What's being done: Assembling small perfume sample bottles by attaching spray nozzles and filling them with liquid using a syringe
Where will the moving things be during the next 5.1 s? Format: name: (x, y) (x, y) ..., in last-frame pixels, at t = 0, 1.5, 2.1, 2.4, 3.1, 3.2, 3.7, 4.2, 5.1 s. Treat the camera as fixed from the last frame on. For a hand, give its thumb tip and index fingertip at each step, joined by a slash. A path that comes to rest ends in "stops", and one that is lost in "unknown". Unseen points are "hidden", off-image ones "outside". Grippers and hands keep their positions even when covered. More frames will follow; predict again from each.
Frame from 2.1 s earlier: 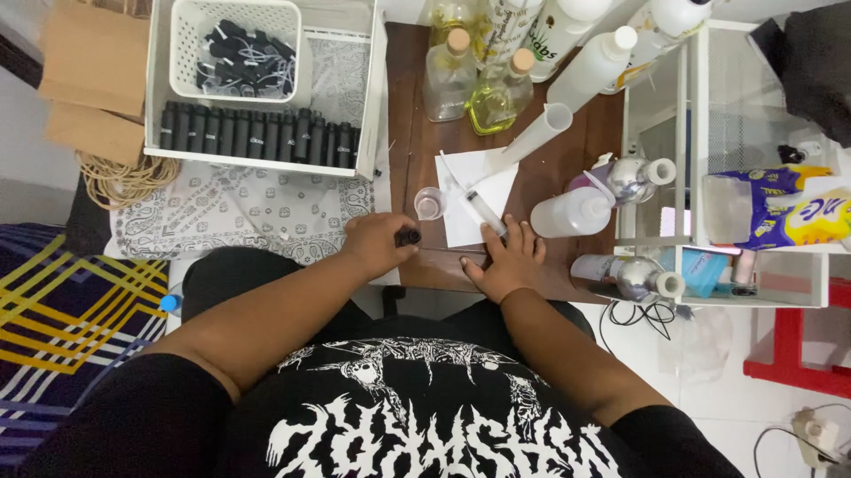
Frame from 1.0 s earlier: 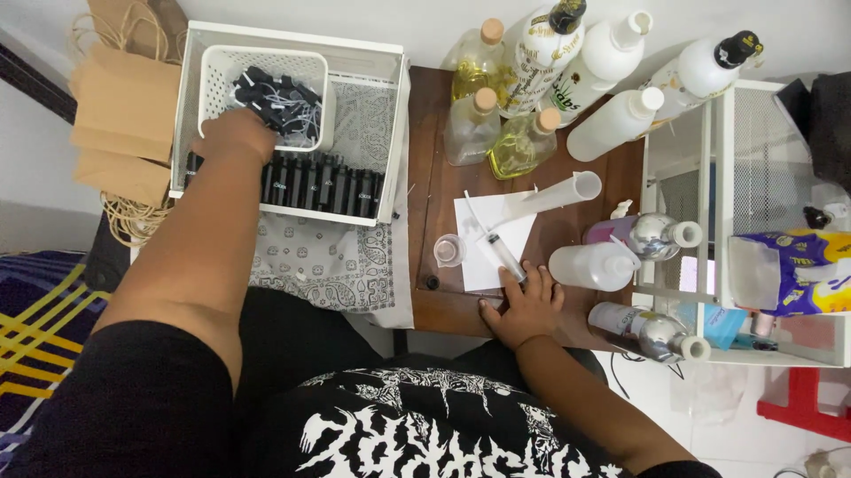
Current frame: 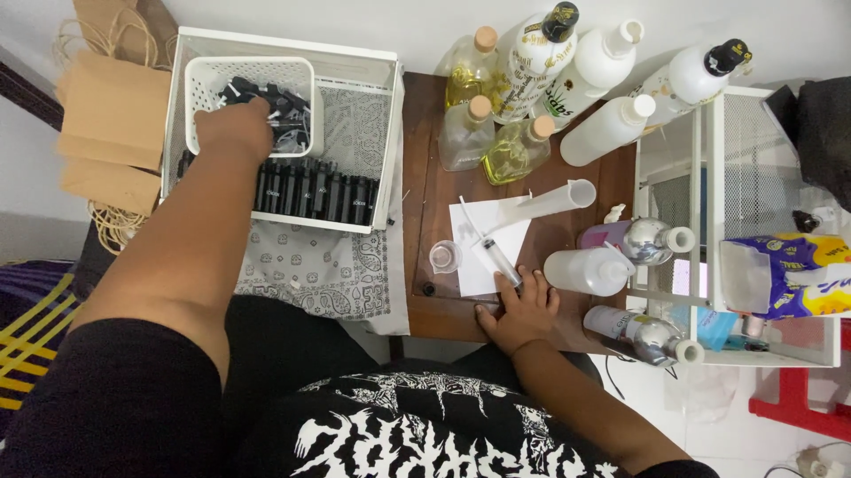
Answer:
black spray nozzle with dip tube: hidden (202, 166) (179, 356) (388, 411) (383, 419) (389, 421) (404, 448) (411, 460) (415, 471)
left hand: (258, 127)/(257, 109) (199, 173)/(227, 165) (153, 387)/(213, 323) (368, 440)/(415, 388) (369, 420)/(405, 384) (375, 427)/(410, 393) (404, 453)/(430, 421) (409, 467)/(433, 433) outside/(439, 450)
right hand: (479, 309)/(499, 275) (479, 311)/(496, 278) (514, 294)/(516, 284) outside/(480, 452) outside outside outside outside outside

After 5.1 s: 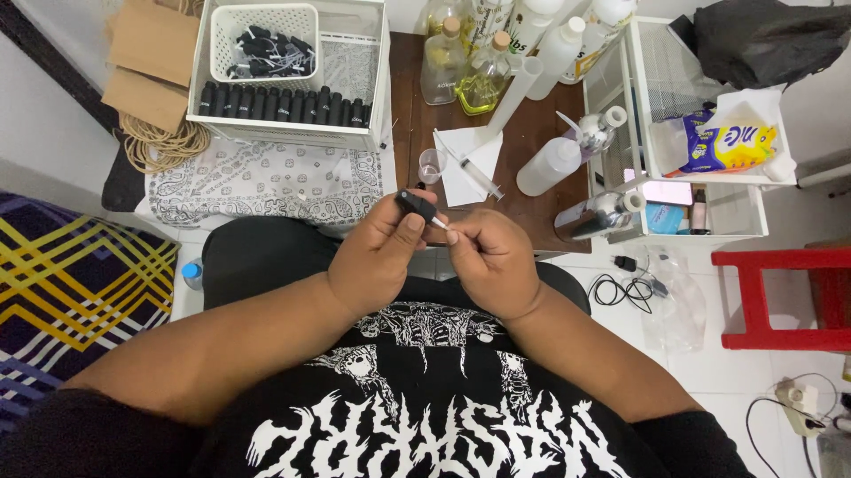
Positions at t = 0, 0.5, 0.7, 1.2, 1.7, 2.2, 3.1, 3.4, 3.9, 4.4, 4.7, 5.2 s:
small black sample bottle: (420, 187) (420, 187) (420, 187) (420, 187) (420, 187) (420, 187) (424, 193) (425, 196) (425, 188) (422, 192) (420, 205) (426, 209)
black spray nozzle with dip tube: (418, 206) (428, 214) (422, 212) (403, 201) (410, 206) (406, 200) (347, 154) (350, 152) (354, 159) (361, 169) (366, 178) (381, 197)
left hand: (418, 214)/(435, 202) (427, 216)/(447, 205) (422, 214)/(443, 202) (411, 211)/(417, 190) (423, 218)/(428, 199) (414, 208)/(423, 195) (358, 163)/(355, 141) (359, 160)/(358, 141) (365, 169)/(362, 147) (373, 178)/(370, 154) (378, 187)/(375, 161) (389, 208)/(390, 183)
right hand: (451, 229)/(445, 232) (455, 234)/(451, 242) (455, 229)/(448, 237) (446, 220)/(448, 215) (449, 224)/(444, 229) (436, 221)/(431, 228) (416, 200)/(422, 179) (416, 199)/(421, 180) (418, 197)/(425, 183) (422, 196)/(428, 173) (413, 209)/(421, 181) (418, 213)/(426, 195)

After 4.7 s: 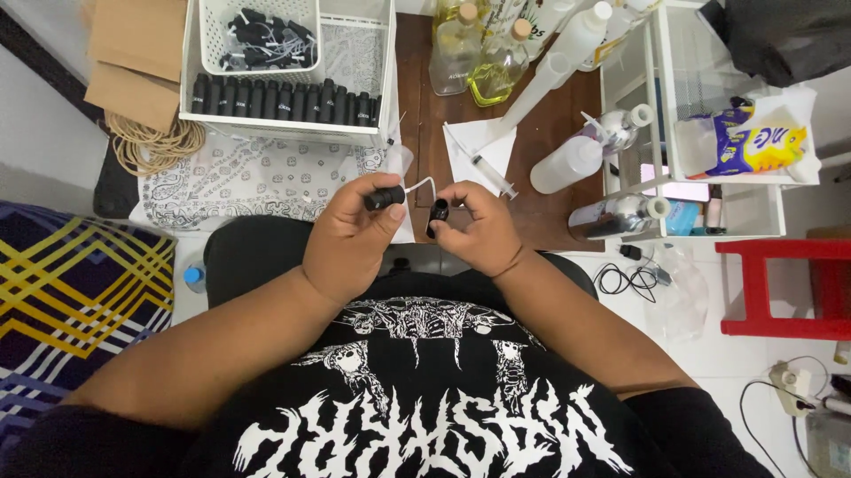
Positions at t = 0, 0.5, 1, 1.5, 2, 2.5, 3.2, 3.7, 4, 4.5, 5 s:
small black sample bottle: (437, 216) (444, 223) (445, 241) (455, 254) (457, 260) (463, 263) (468, 258) (465, 254) (461, 259) (455, 264) (454, 260)
black spray nozzle with dip tube: (386, 198) (403, 220) (416, 228) (435, 244) (439, 245) (444, 248) (446, 244) (442, 243) (438, 242) stops
left hand: (399, 208)/(395, 180) (412, 232)/(412, 205) (424, 234)/(431, 218) (450, 254)/(454, 231) (450, 254)/(456, 237) (450, 260)/(459, 244) (453, 253)/(462, 242) (447, 247)/(460, 235) (448, 250)/(456, 236) stops
right hand: (431, 221)/(439, 192) (436, 227)/(445, 208) (437, 247)/(439, 218) (441, 261)/(450, 242) (433, 274)/(455, 255) (435, 278)/(456, 246) (441, 289)/(441, 221) (441, 272)/(461, 247) (435, 286)/(454, 239) (456, 252)/(444, 261) (448, 264)/(443, 266)

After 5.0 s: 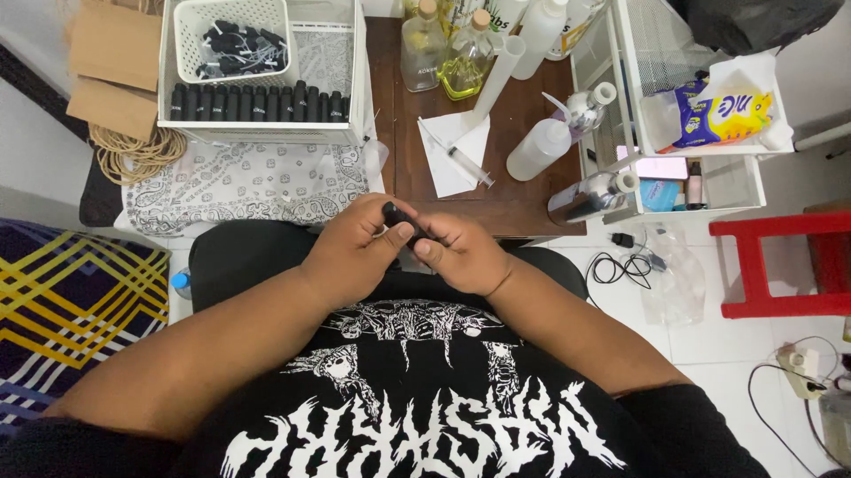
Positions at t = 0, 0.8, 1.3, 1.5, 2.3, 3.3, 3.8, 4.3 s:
small black sample bottle: (419, 239) (413, 250) (486, 206) (493, 207) (488, 209) (492, 201) (481, 214) (466, 226)
black spray nozzle with dip tube: (398, 216) (467, 203) (491, 199) (498, 202) (490, 204) (500, 189) (493, 197) (471, 212)
small clear measuring cup: (375, 157) (375, 157) (375, 157) (375, 157) (399, 138) (408, 133) stops
left hand: (407, 224)/(416, 215) (402, 223)/(422, 208) (352, 207)/(344, 188) (357, 187)/(342, 167) (392, 137)/(387, 156) (297, 183)/(326, 186) (281, 185)/(315, 188) (257, 191)/(296, 190)
right hand: (411, 242)/(410, 246) (417, 248)/(403, 245) (474, 207)/(482, 199) (473, 204)/(483, 203) (475, 200)/(481, 206) (487, 188)/(481, 182) (509, 177)/(480, 195) (471, 196)/(459, 218)

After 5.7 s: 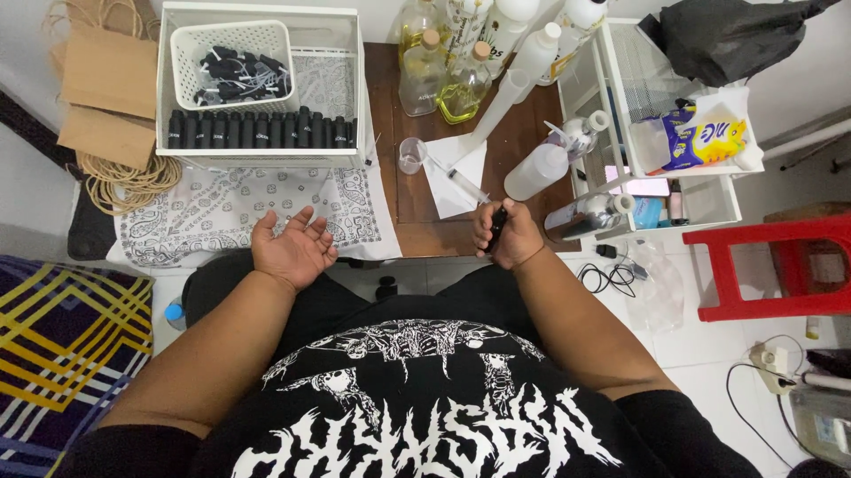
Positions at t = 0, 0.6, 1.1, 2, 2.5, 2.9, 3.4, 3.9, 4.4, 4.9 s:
small black sample bottle: (493, 238) (497, 224) (494, 226) (476, 220) (438, 199) (421, 194) stops
black spray nozzle with dip tube: (500, 218) (504, 205) (500, 203) (474, 198) (445, 193) (432, 188) (424, 188) stops
left hand: (270, 212)/(309, 211) (271, 212)/(310, 211) (271, 212)/(311, 210) (277, 210)/(317, 209) (283, 211)/(322, 210) (286, 208)/(323, 207) (291, 208)/(326, 207) (289, 210)/(324, 208) (293, 206)/(328, 206) (297, 203)/(331, 203)
right hand: (505, 201)/(487, 227) (510, 189)/(492, 210) (508, 186)/(485, 207) (466, 210)/(469, 201) (431, 205)/(437, 190) (423, 200)/(426, 184) (472, 211)/(477, 212) (463, 222)/(502, 198) (448, 226)/(500, 192) (455, 232)/(502, 194)

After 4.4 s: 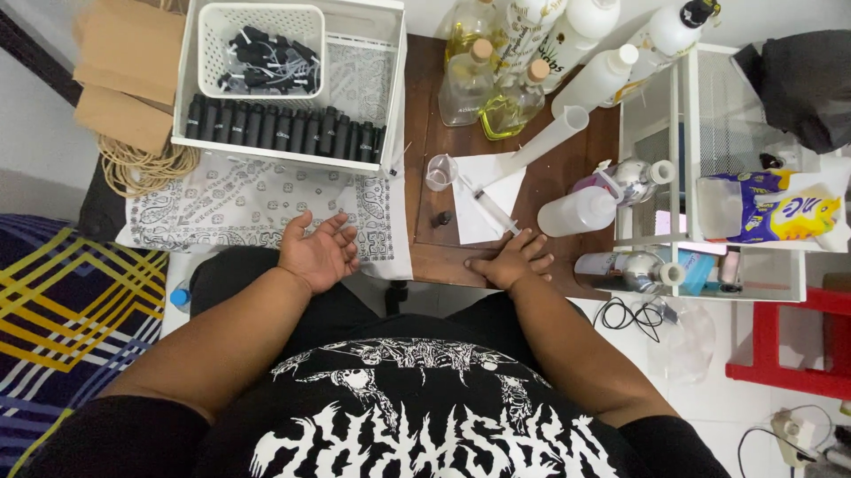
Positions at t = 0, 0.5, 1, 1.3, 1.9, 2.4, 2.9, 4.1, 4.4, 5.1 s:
left hand: (306, 214)/(343, 217) (310, 210)/(347, 214) (310, 211)/(345, 216) (309, 212)/(345, 217) (308, 210)/(342, 211) (269, 148)/(268, 146) (264, 87)/(264, 88) (299, 83)/(282, 88) (286, 79)/(278, 92) (259, 64)/(262, 85)
right hand: (467, 262)/(531, 230) (474, 265)/(533, 229) (479, 266)/(533, 229) (478, 265)/(532, 228) (479, 264)/(531, 228) (481, 262)/(533, 229) (479, 263)/(535, 229) (483, 255)/(534, 228) stops

